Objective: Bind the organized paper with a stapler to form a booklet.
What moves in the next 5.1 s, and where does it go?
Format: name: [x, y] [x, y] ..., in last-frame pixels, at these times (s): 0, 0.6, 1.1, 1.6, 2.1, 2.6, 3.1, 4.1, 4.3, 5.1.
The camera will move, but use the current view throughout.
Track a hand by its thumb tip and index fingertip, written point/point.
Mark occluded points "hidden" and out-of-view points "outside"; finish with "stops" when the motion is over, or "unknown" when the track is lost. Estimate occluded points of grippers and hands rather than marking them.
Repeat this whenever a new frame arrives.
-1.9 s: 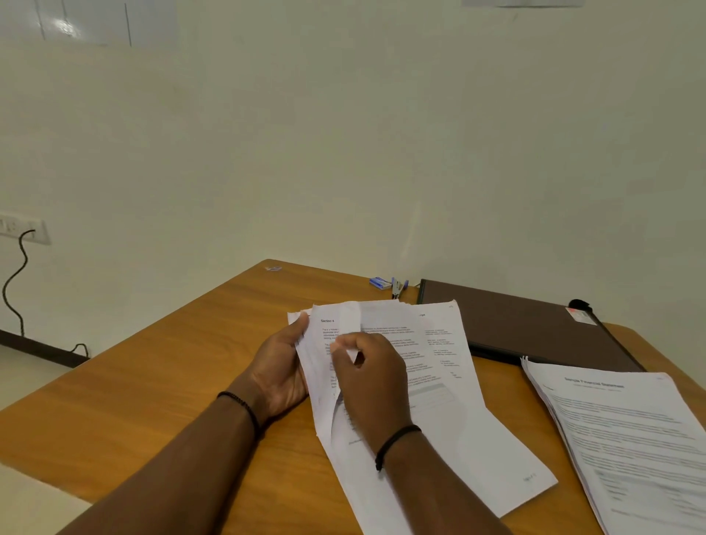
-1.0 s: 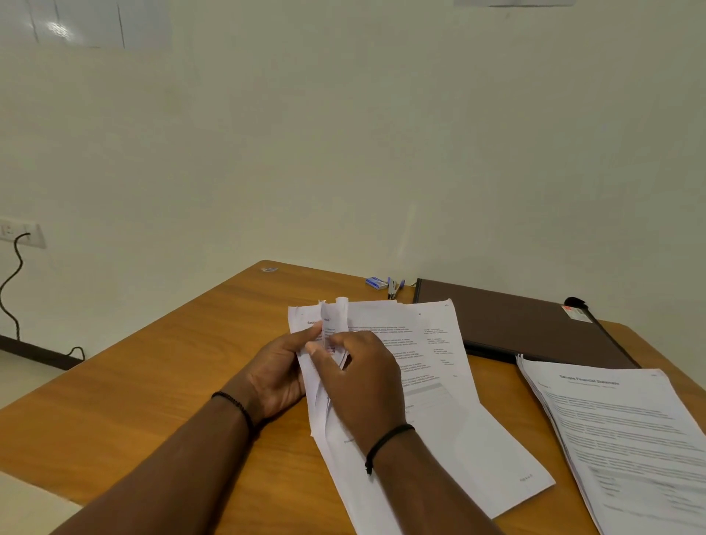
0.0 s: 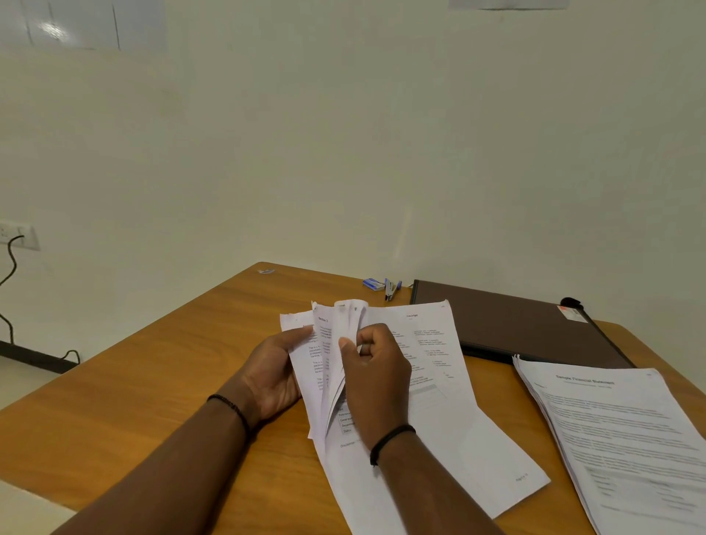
stack of printed pages: [410, 419] [412, 419] [417, 419] [421, 419] [426, 419] [436, 426] hidden hidden hidden hidden
thin sheaf of printed pages: hidden hidden hidden hidden hidden hidden [297, 257] [381, 215] [411, 183] [353, 54]
left hand: [315, 333]/[333, 329] [312, 320]/[315, 354] [320, 344]/[320, 347] [315, 340]/[325, 335] [320, 338]/[321, 333] [304, 315]/[296, 319] [239, 136]/[238, 166] [270, 3]/[280, 11] [292, 43]/[297, 61] [102, 74]/[146, 112]
right hand: [343, 335]/[352, 342] [344, 338]/[345, 340] [332, 346]/[342, 330] [323, 345]/[339, 336] [336, 338]/[337, 347] [332, 351]/[352, 353] [343, 188]/[355, 210] [520, 70]/[507, 137] outside/[548, 87] unknown

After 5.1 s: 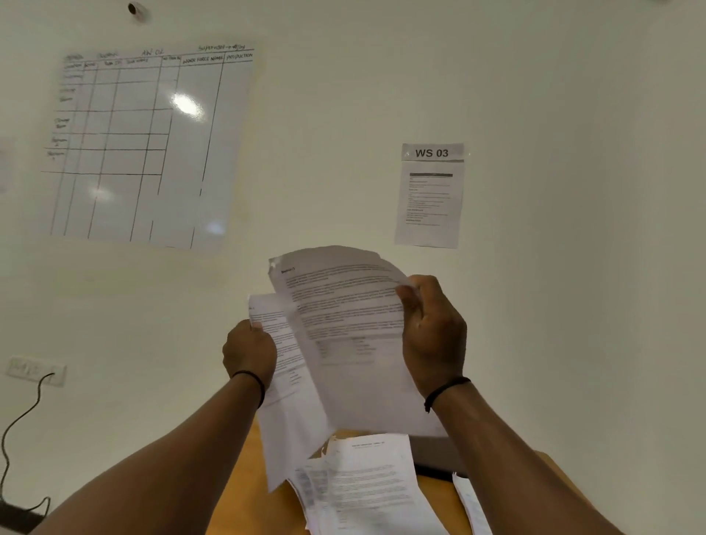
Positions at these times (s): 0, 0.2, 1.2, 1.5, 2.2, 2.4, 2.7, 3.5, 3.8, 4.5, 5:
stack of printed pages: [342, 496] [342, 496] [324, 500] [332, 493] [295, 411] [276, 411] [289, 414] [368, 418] [382, 418] [382, 478] [391, 484]
thin sheaf of printed pages: [342, 353] [350, 388] [412, 512] [412, 526] [382, 500] [373, 502] [373, 513] outside stops
left hand: [250, 326]/[261, 337] [283, 331]/[273, 343] [324, 466]/[299, 476] [336, 483]/[319, 482] [249, 395]/[247, 389] [219, 401]/[221, 406] [242, 404]/[246, 401] [352, 386]/[353, 382] [352, 380]/[359, 381] [347, 432]/[364, 442] [362, 458]/[372, 454]
right hand: [404, 286]/[407, 287] [399, 307]/[404, 320] [444, 445]/[445, 461] [443, 462]/[447, 475] [427, 443]/[427, 443] [417, 444]/[418, 442] [407, 453]/[413, 446] [400, 406]/[410, 399] [418, 399]/[422, 395] [363, 451]/[371, 465] [352, 447]/[369, 459]

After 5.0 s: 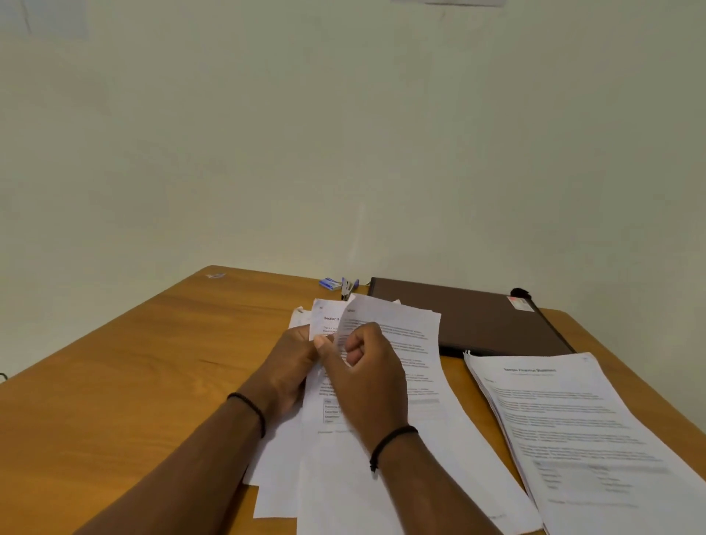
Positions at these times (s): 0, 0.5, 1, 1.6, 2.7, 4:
stack of printed pages: [392, 425] [395, 429] [395, 441] [399, 443] [405, 448] [419, 445]
left hand: [338, 346]/[354, 338] [325, 329]/[338, 333] [319, 322]/[340, 327] [325, 338]/[337, 343] [331, 330]/[336, 358] [309, 324]/[297, 303]
right hand: [319, 337]/[348, 349] [374, 335]/[400, 288] [323, 340]/[358, 324] [368, 340]/[365, 352] [352, 340]/[356, 357] [355, 351]/[384, 312]

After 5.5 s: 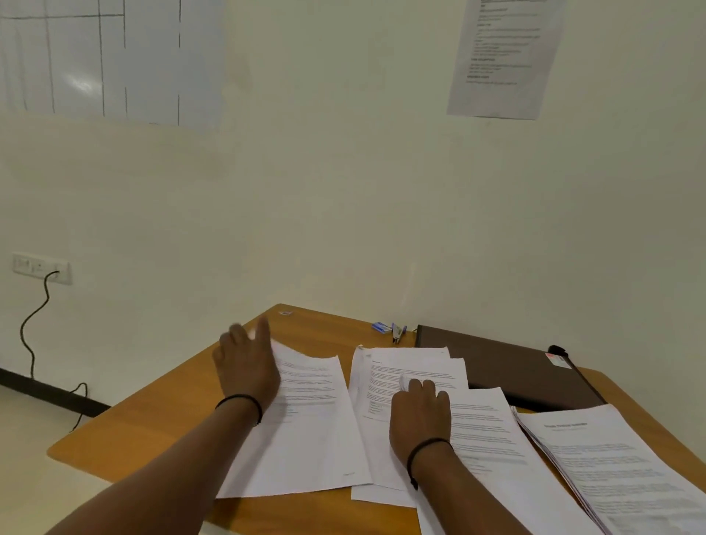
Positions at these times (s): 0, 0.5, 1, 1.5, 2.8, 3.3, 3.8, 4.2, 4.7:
stack of printed pages: [491, 463] [485, 456] [505, 463] [492, 454] stops
thin sheaf of printed pages: [392, 414] [392, 414] [409, 392] [406, 387] [406, 367] [433, 361] [430, 344] [410, 283] [440, 182]
single printed sheet: [300, 425] [304, 388] stops
left hand: [258, 369]/[262, 332] [373, 384]/[352, 381] [352, 368]/[350, 370] [351, 360]/[347, 369] [344, 329]/[360, 358] [383, 361]/[384, 362] [343, 331]/[343, 337] [310, 270]/[308, 276] [275, 207]/[281, 193]
right hand: [401, 408]/[398, 397] [395, 400]/[390, 393] [419, 402]/[410, 396] [418, 389]/[428, 376] [427, 360]/[431, 342] [450, 368]/[441, 347] [444, 339]/[443, 337] [491, 313]/[494, 307] [547, 294]/[542, 278]

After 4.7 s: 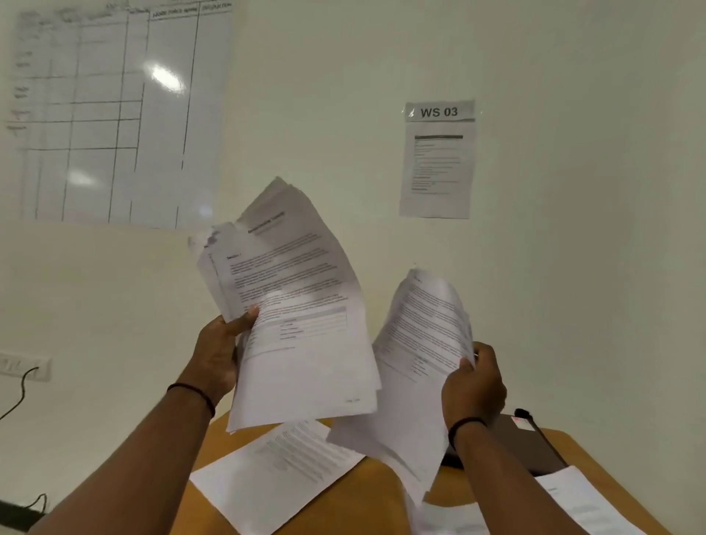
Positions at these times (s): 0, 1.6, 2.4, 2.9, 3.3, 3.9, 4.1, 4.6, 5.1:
thin sheaf of printed pages: [331, 331] [446, 485] [399, 506] [401, 464] [422, 398] [375, 385] [352, 398] [294, 420] [265, 507]
single printed sheet: [276, 472] [276, 472] [299, 496] [306, 418] [297, 379] [312, 313] hidden hidden hidden
left hand: [258, 309]/[262, 298] [363, 471]/[372, 469] [287, 452]/[264, 444] [271, 373]/[273, 382] [246, 333]/[246, 346] [326, 336]/[324, 339] [294, 320]/[320, 329] [271, 402]/[272, 399] [228, 478]/[212, 446]
right hand: [471, 363]/[467, 350] [471, 460]/[464, 441] [425, 480]/[421, 470] [444, 435]/[435, 429] [465, 380]/[461, 367] [417, 364]/[419, 353] [399, 366]/[416, 349] [323, 432]/[330, 420] [325, 479]/[322, 477]

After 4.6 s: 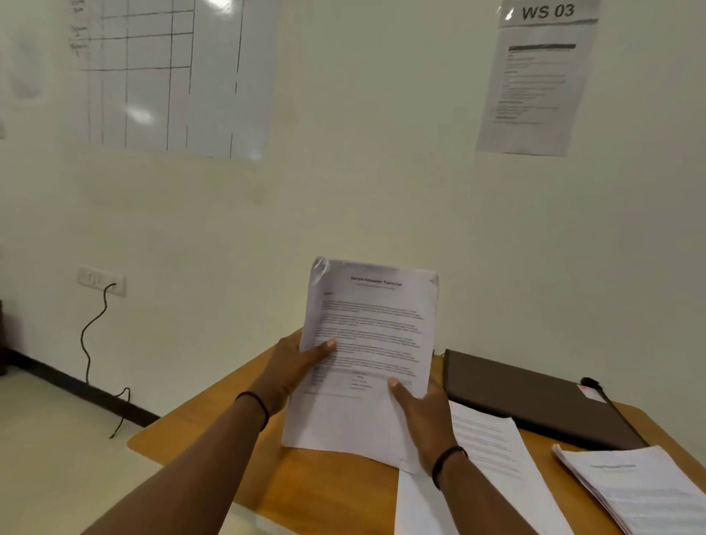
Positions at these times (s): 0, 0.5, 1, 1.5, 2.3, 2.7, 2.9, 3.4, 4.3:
stack of printed pages: [480, 474] [480, 474] [487, 472] [488, 431] [497, 438] [502, 437] [504, 435] [498, 440] [512, 443]
thin sheaf of printed pages: [362, 364] [325, 440] [314, 437] stops
left hand: [338, 343]/[337, 340] [289, 408]/[274, 377] [436, 402]/[422, 406] [430, 395]/[430, 393] [430, 386]/[434, 390] [433, 389]/[436, 394] [439, 388]/[434, 394] [431, 390]/[435, 394] [435, 397]/[438, 411]
right hand: [389, 380]/[396, 368] [385, 424]/[382, 421] [466, 423]/[461, 435] [445, 388]/[448, 402] [458, 398]/[463, 400] [470, 395]/[467, 376] [448, 386]/[457, 391] [458, 396]/[459, 408] [481, 391]/[483, 371]

